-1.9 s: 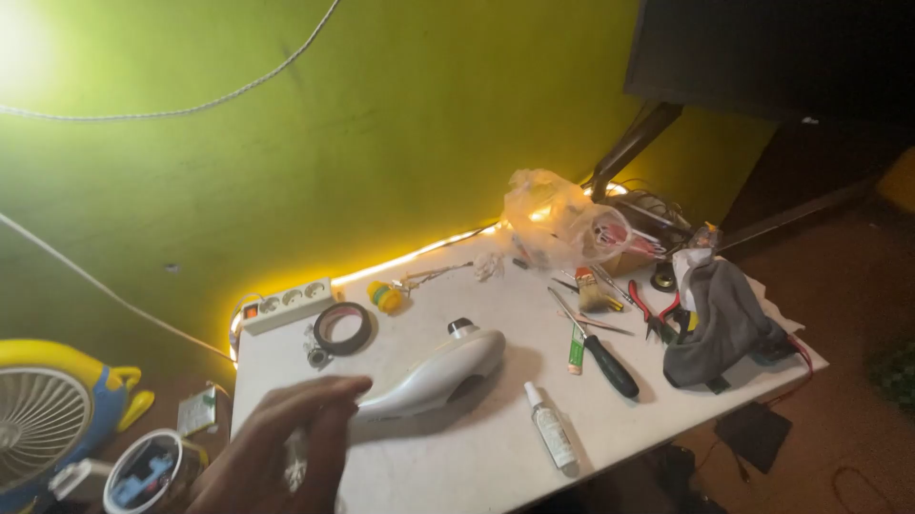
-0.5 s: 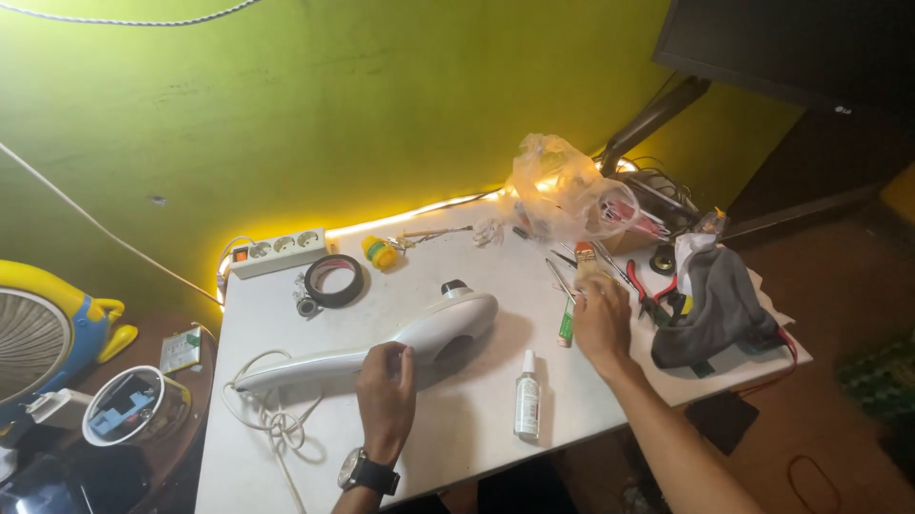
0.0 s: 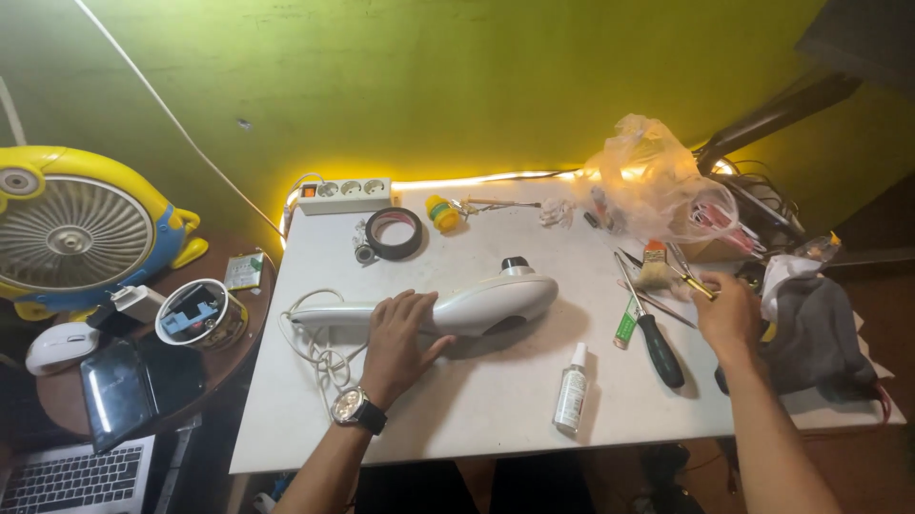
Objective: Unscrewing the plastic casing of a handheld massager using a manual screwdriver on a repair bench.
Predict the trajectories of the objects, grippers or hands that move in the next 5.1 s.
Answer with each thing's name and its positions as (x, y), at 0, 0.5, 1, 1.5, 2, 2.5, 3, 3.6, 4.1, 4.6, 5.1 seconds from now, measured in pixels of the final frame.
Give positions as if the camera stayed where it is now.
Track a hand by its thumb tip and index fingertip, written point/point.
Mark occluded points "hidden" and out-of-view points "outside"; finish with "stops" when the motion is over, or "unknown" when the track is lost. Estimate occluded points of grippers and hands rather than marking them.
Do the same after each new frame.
white corded handheld massager: (440, 314) (442, 342) (440, 338) (430, 329) (428, 331) (430, 333) (426, 329) (441, 311) stops
yellow and black screwdriver: (693, 283) (620, 255) (400, 315) (409, 293) (390, 309) (402, 311) (397, 301) (408, 275) (421, 260) (409, 259) (424, 261)
left hand: (451, 338)/(436, 299) (462, 373)/(433, 331) (466, 374)/(438, 323) (464, 353)/(441, 312) (470, 355)/(441, 315) (470, 360)/(443, 318) (472, 348)/(439, 310) (472, 336)/(456, 289) (466, 334)/(458, 281) stops
right hand: (696, 292)/(702, 278) (692, 254)/(712, 231) (524, 304)/(526, 268) (500, 305)/(506, 275) (483, 326)/(485, 303) (497, 333)/(502, 311) (475, 313)/(476, 292) (457, 290)/(465, 258) (452, 258)/(456, 240) (439, 262)/(428, 242) (452, 248)/(439, 233)

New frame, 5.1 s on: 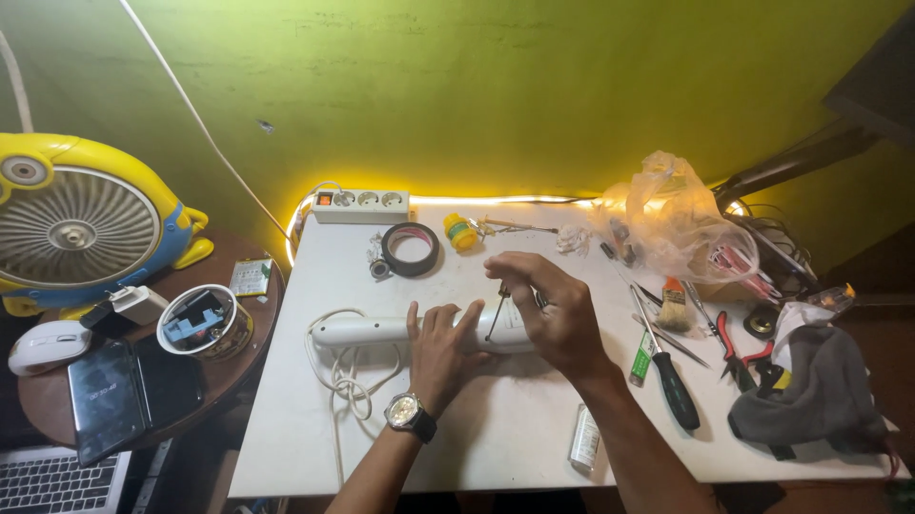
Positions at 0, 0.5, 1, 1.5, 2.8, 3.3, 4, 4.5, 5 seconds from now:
right hand: (498, 280)/(486, 264) (491, 278)/(481, 257) (489, 283)/(472, 266) (494, 287)/(497, 256) (491, 290)/(486, 276) (486, 291)/(477, 276) (488, 297)/(479, 282) (495, 300)/(479, 279) (494, 303)/(486, 284)

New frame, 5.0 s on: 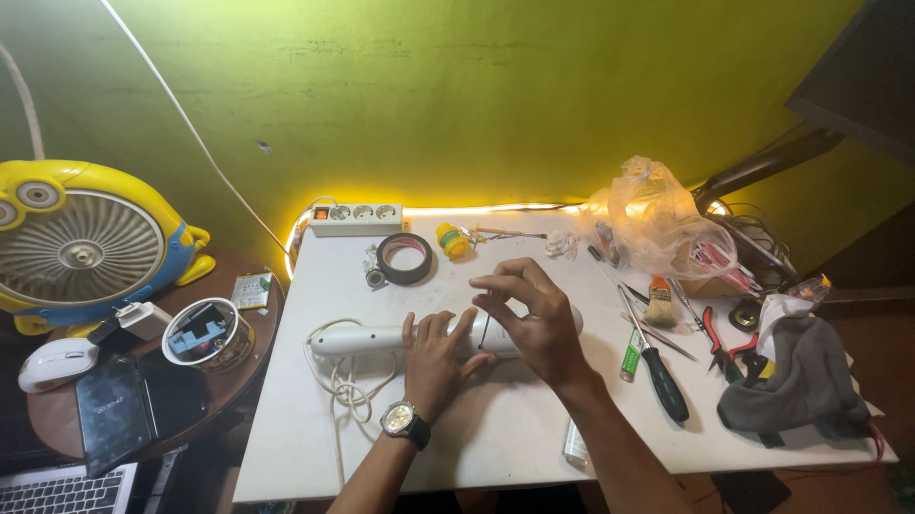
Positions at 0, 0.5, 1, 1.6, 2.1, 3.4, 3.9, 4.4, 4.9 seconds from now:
yellow and black screwdriver: (488, 314) (486, 308) (512, 289) (490, 295) (481, 282) (479, 285) (484, 282) (480, 279) (475, 276)
right hand: (481, 299)/(472, 281) (487, 296)/(478, 258) (521, 278)/(518, 243) (493, 284)/(492, 260) (475, 260)/(476, 233) (465, 262)/(471, 241) (477, 252)/(475, 240) (484, 229)/(470, 251) (485, 235)/(483, 237)

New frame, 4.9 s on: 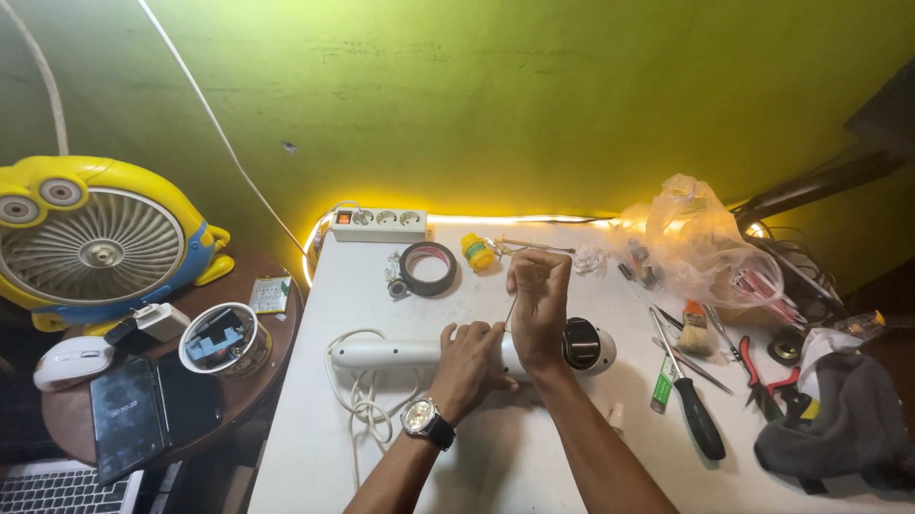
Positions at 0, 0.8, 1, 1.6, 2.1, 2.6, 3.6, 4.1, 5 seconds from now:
right hand: (526, 258)/(522, 258) (503, 267)/(512, 269) (497, 273)/(513, 254) (506, 282)/(513, 249) (504, 284)/(502, 259) (507, 287)/(499, 275) (514, 294)/(503, 282) (532, 288)/(528, 254) (511, 291)/(519, 276)

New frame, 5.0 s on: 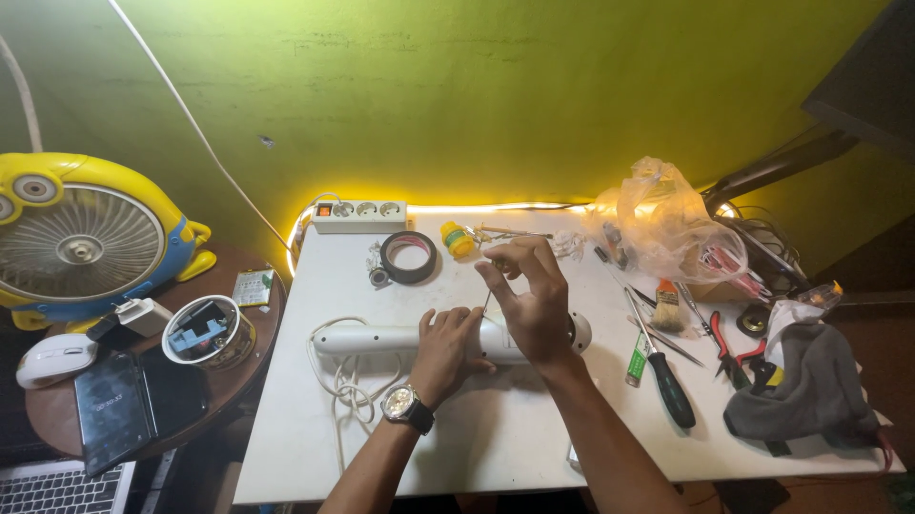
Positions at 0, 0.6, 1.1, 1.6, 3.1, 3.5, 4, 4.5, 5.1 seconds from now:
yellow and black screwdriver: (490, 286) (487, 281) (487, 282) (489, 286) (637, 285) (641, 283) (622, 282) (627, 281) (624, 274)
left hand: (488, 370)/(482, 309) (486, 370)/(482, 310) (487, 370)/(481, 311) (486, 369)/(482, 310) (543, 367)/(543, 308) (550, 368)/(549, 303) (550, 369)/(550, 307) (549, 370)/(541, 316) (547, 367)/(543, 311)
right hand: (479, 266)/(486, 252) (488, 261)/(473, 247) (474, 272)/(471, 250) (487, 265)/(476, 238) (652, 266)/(661, 243) (655, 265)/(665, 242) (615, 260)/(633, 239) (629, 265)/(627, 243) (626, 247)/(640, 228)

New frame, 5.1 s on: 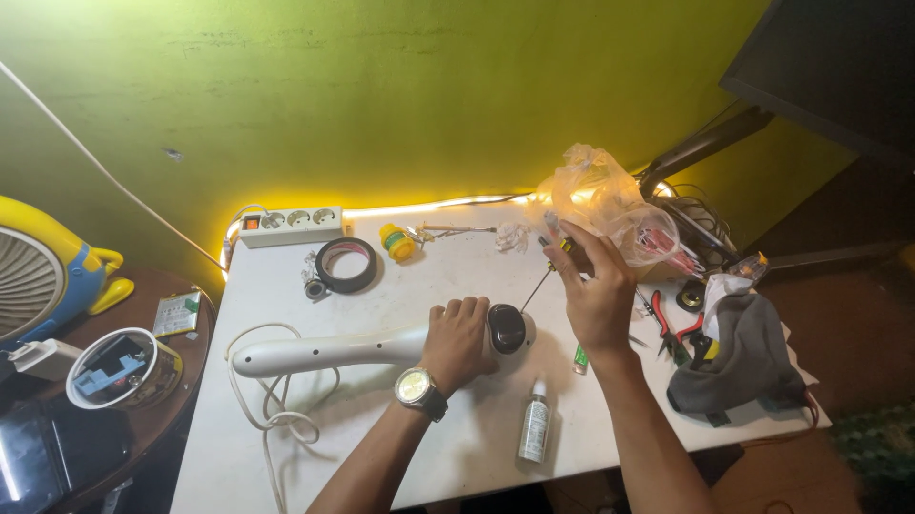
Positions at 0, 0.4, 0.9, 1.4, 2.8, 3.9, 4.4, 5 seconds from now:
right hand: (550, 243)/(563, 222) (559, 254)/(561, 235) (569, 253)/(575, 244) (581, 257)/(571, 240) (571, 253)/(580, 243) (578, 253)/(572, 238) (561, 256)/(567, 235) (573, 256)/(564, 234)

